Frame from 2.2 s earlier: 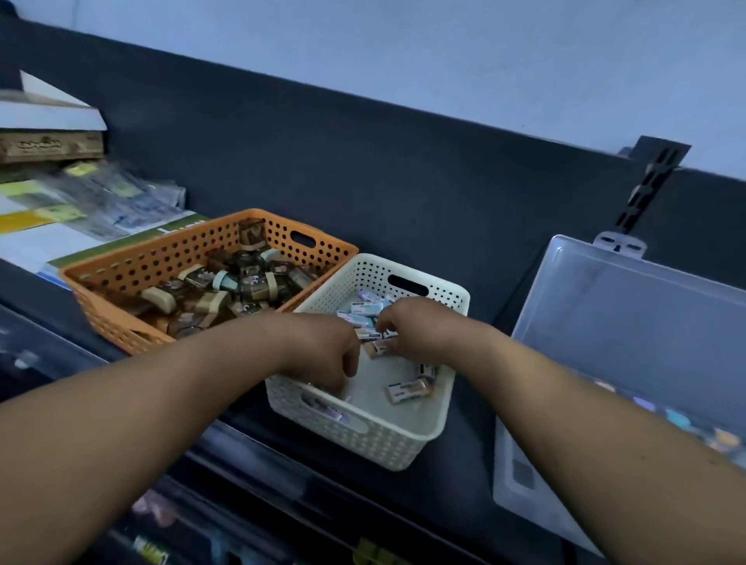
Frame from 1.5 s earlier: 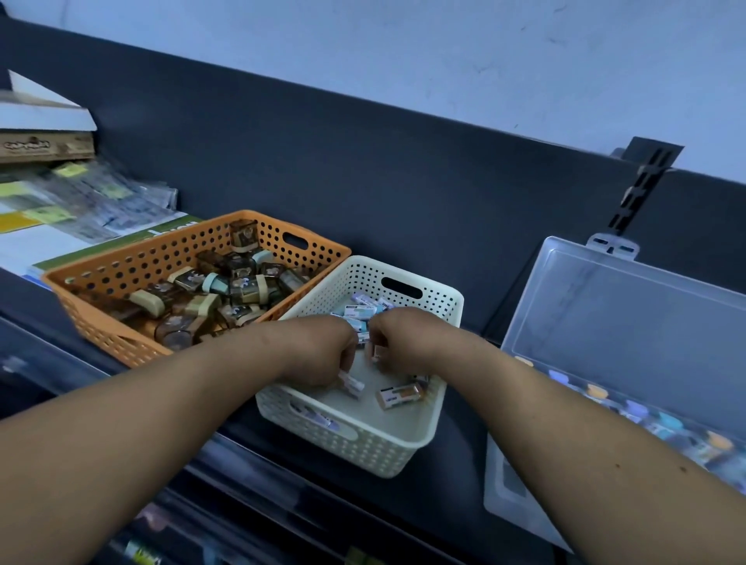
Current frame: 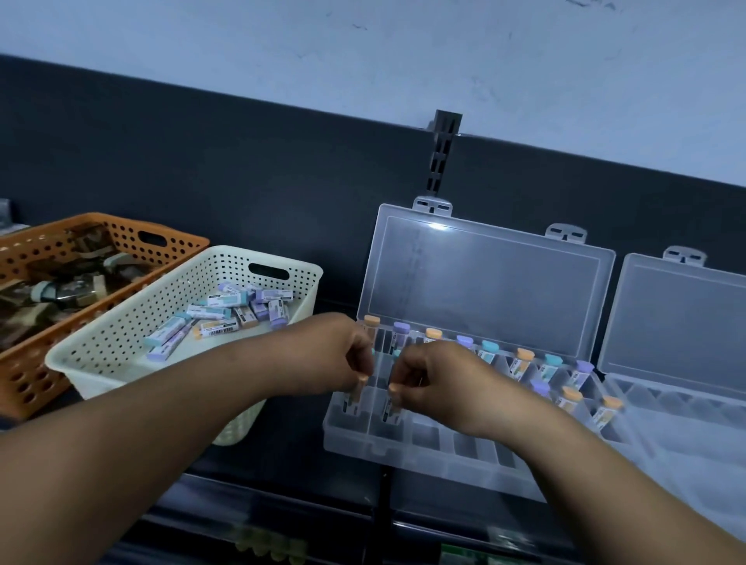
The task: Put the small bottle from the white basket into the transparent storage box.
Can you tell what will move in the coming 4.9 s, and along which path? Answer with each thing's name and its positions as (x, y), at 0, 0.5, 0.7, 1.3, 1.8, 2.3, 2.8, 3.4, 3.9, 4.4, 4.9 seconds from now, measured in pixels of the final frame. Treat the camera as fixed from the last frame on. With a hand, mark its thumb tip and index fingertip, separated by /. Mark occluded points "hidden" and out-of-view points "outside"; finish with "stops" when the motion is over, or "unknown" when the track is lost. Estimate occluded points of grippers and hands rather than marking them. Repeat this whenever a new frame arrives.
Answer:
small orange-capped bottle: (217, 327) (217, 327) (217, 327) (217, 327) (225, 314) (233, 299) (242, 284) (415, 329) (439, 403) (430, 414) (428, 416)
small purple-capped bottle: hidden hidden hidden hidden hidden (270, 299) (287, 275) (445, 337) (475, 404) (467, 423) (468, 423)
left hand: (363, 382)/(371, 378) (364, 386)/(371, 382) (366, 385)/(376, 368) (239, 287)/(247, 248) (219, 322)/(224, 313) (211, 322)/(223, 319) (237, 289)/(255, 286) (422, 314)/(426, 305) (452, 383)/(460, 381) (439, 394)/(448, 395) (441, 401)/(452, 384)
right hand: (388, 392)/(395, 394) (389, 396)/(390, 394) (388, 392)/(389, 380) (300, 291)/(293, 254) (264, 299)/(263, 285) (269, 301)/(264, 292) (275, 270)/(273, 261) (443, 328)/(445, 329) (476, 393)/(485, 396) (467, 414)/(474, 417) (465, 410)/(482, 406)

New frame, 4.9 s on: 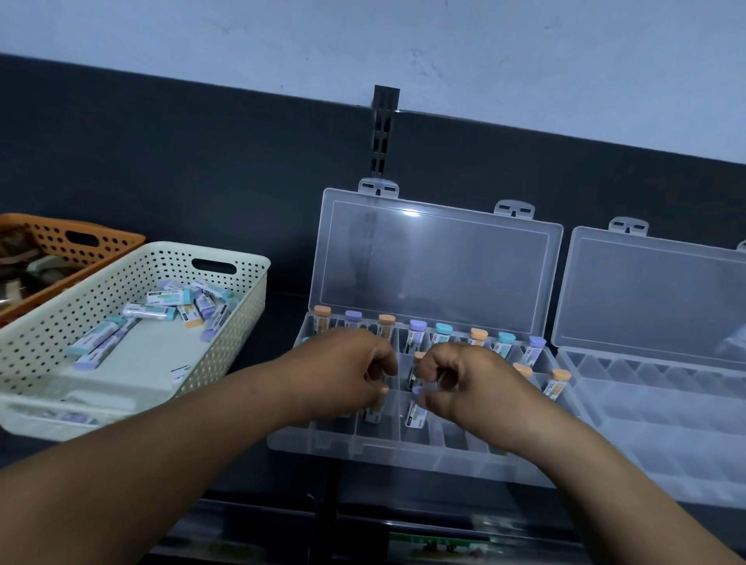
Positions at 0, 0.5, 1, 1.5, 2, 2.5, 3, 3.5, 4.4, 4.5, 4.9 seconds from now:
small teal-capped bottle: hidden hidden hidden hidden (159, 268) (285, 256) (453, 325) (476, 403) (462, 415) stops
small purple-capped bottle: hidden hidden hidden (211, 325) (213, 277) (326, 261) (489, 348) (505, 408) (498, 419) stops
left hand: (388, 388)/(400, 370) (314, 315)/(325, 266) (153, 322)/(161, 274) (152, 311)/(174, 299) (156, 276)/(171, 263) (292, 240)/(297, 242) (462, 314)/(464, 315) (478, 390)/(498, 383) (466, 404)/(480, 390) (467, 406)/(481, 382) (439, 351)/(451, 324)
right hand: (412, 396)/(428, 390) (344, 322)/(334, 266) (195, 312)/(198, 277) (201, 341)/(202, 314) (198, 286)/(187, 274) (331, 239)/(318, 256) (488, 331)/(483, 337) (505, 397)/(511, 402) (499, 415)/(502, 412) (499, 412)/(508, 406) (471, 356)/(462, 329)

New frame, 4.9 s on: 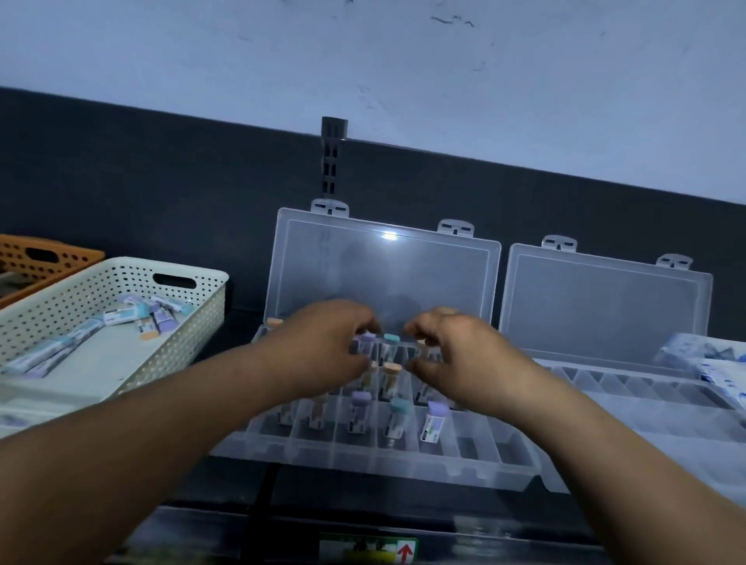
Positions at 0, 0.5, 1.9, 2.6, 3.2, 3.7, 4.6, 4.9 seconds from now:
small teal-capped bottle: hidden hidden (57, 269) (133, 235) (353, 268) (489, 375) (489, 429) (487, 432)
small orange-capped bottle: hidden hidden (130, 317) (207, 245) (387, 273) (510, 384) (510, 432) (510, 434)
left hand: (373, 356)/(386, 331) (155, 295)/(159, 241) (98, 285)/(95, 276) (144, 261)/(134, 244) (358, 284)/(362, 272) (484, 352)/(489, 353) (484, 421)/(488, 408) (483, 426)/(489, 400)
right hand: (402, 360)/(396, 336) (218, 301)/(218, 238) (128, 338)/(143, 321) (220, 253)/(203, 249) (381, 269)/(367, 260) (506, 367)/(505, 364) (506, 419)/(514, 426) (507, 421)/(507, 414)

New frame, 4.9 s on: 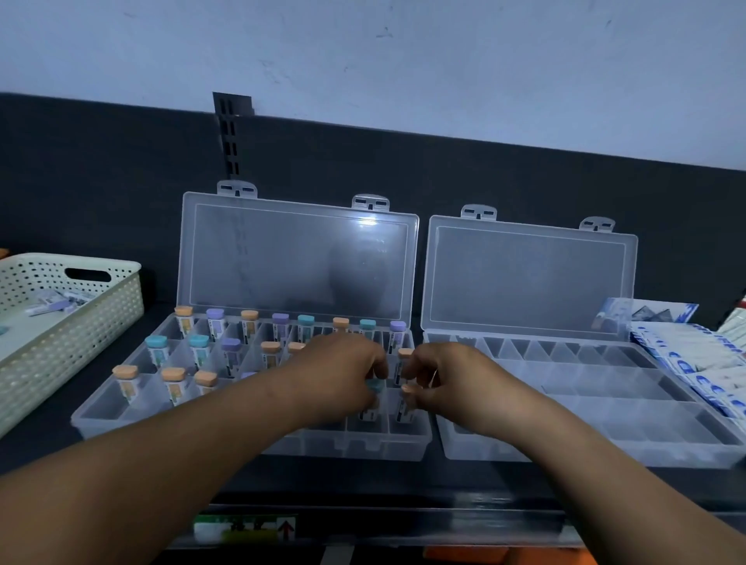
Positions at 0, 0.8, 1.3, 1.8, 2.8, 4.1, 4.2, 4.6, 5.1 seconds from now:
small purple-capped bottle: hidden hidden hidden hidden (54, 265) (168, 323) (170, 323) (176, 329) (174, 330)
small purple-capped bottle: hidden hidden hidden hidden (61, 254) (200, 324) (200, 325) stops
left hand: (380, 398)/(392, 372) (109, 281)/(110, 222) outside (16, 287)/(47, 266) (47, 272)/(79, 258) (175, 309)/(183, 306) (175, 314)/(184, 311) (175, 324)/(186, 320) (171, 326)/(183, 321)
right hand: (403, 392)/(404, 384) (165, 294)/(165, 227) outside/(26, 264) (48, 319)/(58, 307) (77, 269)/(53, 260) (215, 319)/(197, 320) (210, 325)/(196, 324) (205, 329)/(196, 328) (211, 327)/(194, 326)

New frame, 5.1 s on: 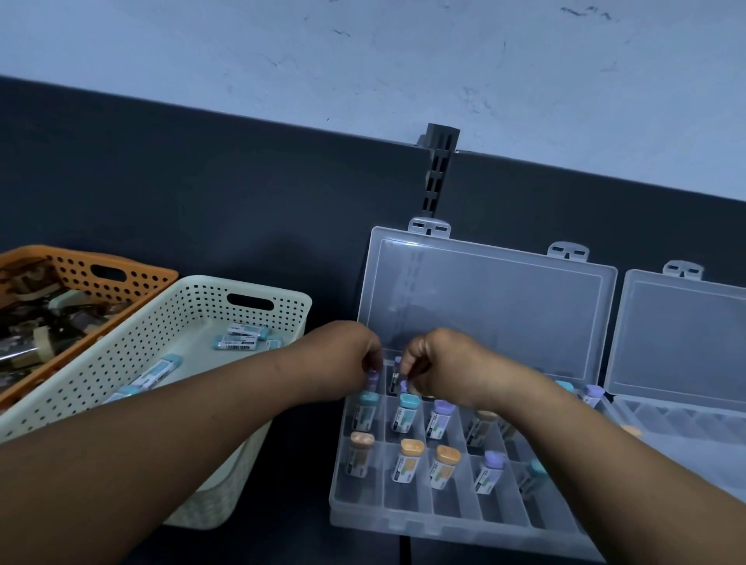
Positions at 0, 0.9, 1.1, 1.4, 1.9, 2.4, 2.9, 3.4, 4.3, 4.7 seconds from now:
small teal-capped bottle: hidden hidden hidden hidden (191, 301) (172, 298) (279, 289) (452, 350) (447, 389) (447, 386)
small teal-capped bottle: hidden hidden hidden hidden (250, 347) (241, 350) (345, 291) (492, 366) (472, 395) (478, 397)
left hand: (369, 378)/(378, 371) (237, 320)/(246, 305) (230, 341)/(238, 334) (227, 339)/(237, 325) (187, 308)/(190, 279) (173, 299)/(176, 279) (280, 278)/(286, 267) (454, 333)/(461, 332) (444, 388)/(454, 377) (444, 383)/(454, 371)
right hand: (415, 383)/(400, 382) (269, 323)/(261, 314) (258, 327)/(258, 326) (262, 337)/(264, 332) (253, 358)/(251, 327) (238, 353)/(238, 350) (341, 278)/(340, 277) (502, 358)/(500, 357) (480, 399)/(475, 394) (481, 384)/(477, 379)

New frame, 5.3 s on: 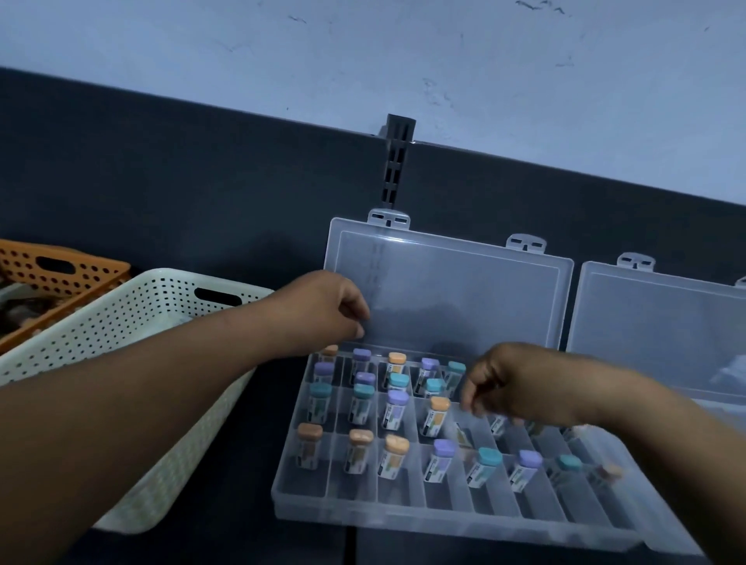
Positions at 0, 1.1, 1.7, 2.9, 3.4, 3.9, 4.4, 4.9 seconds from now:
small orange-capped bottle: (464, 438) hidden (469, 439) (467, 420) (462, 419) hidden hidden hidden
small teal-capped bottle: (196, 327) (196, 327) (196, 327) (196, 327) (196, 327) (196, 327) (187, 325) (213, 286)
small teal-capped bottle: (113, 365) (113, 365) (113, 365) (113, 365) hidden hidden hidden (156, 367)
left hand: (363, 332)/(371, 321) (398, 336)/(406, 330) (403, 340)/(412, 333) (396, 335)/(403, 331) (311, 311)/(319, 301) (164, 339)/(187, 311) (138, 352)/(159, 340) (175, 348)/(210, 326)
right hand: (475, 400)/(464, 418) (475, 428)/(462, 441) (477, 424)/(466, 425) (467, 411)/(465, 411) (376, 306)/(381, 288) (207, 323)/(208, 309) (194, 322)/(205, 323) (238, 279)/(239, 291)

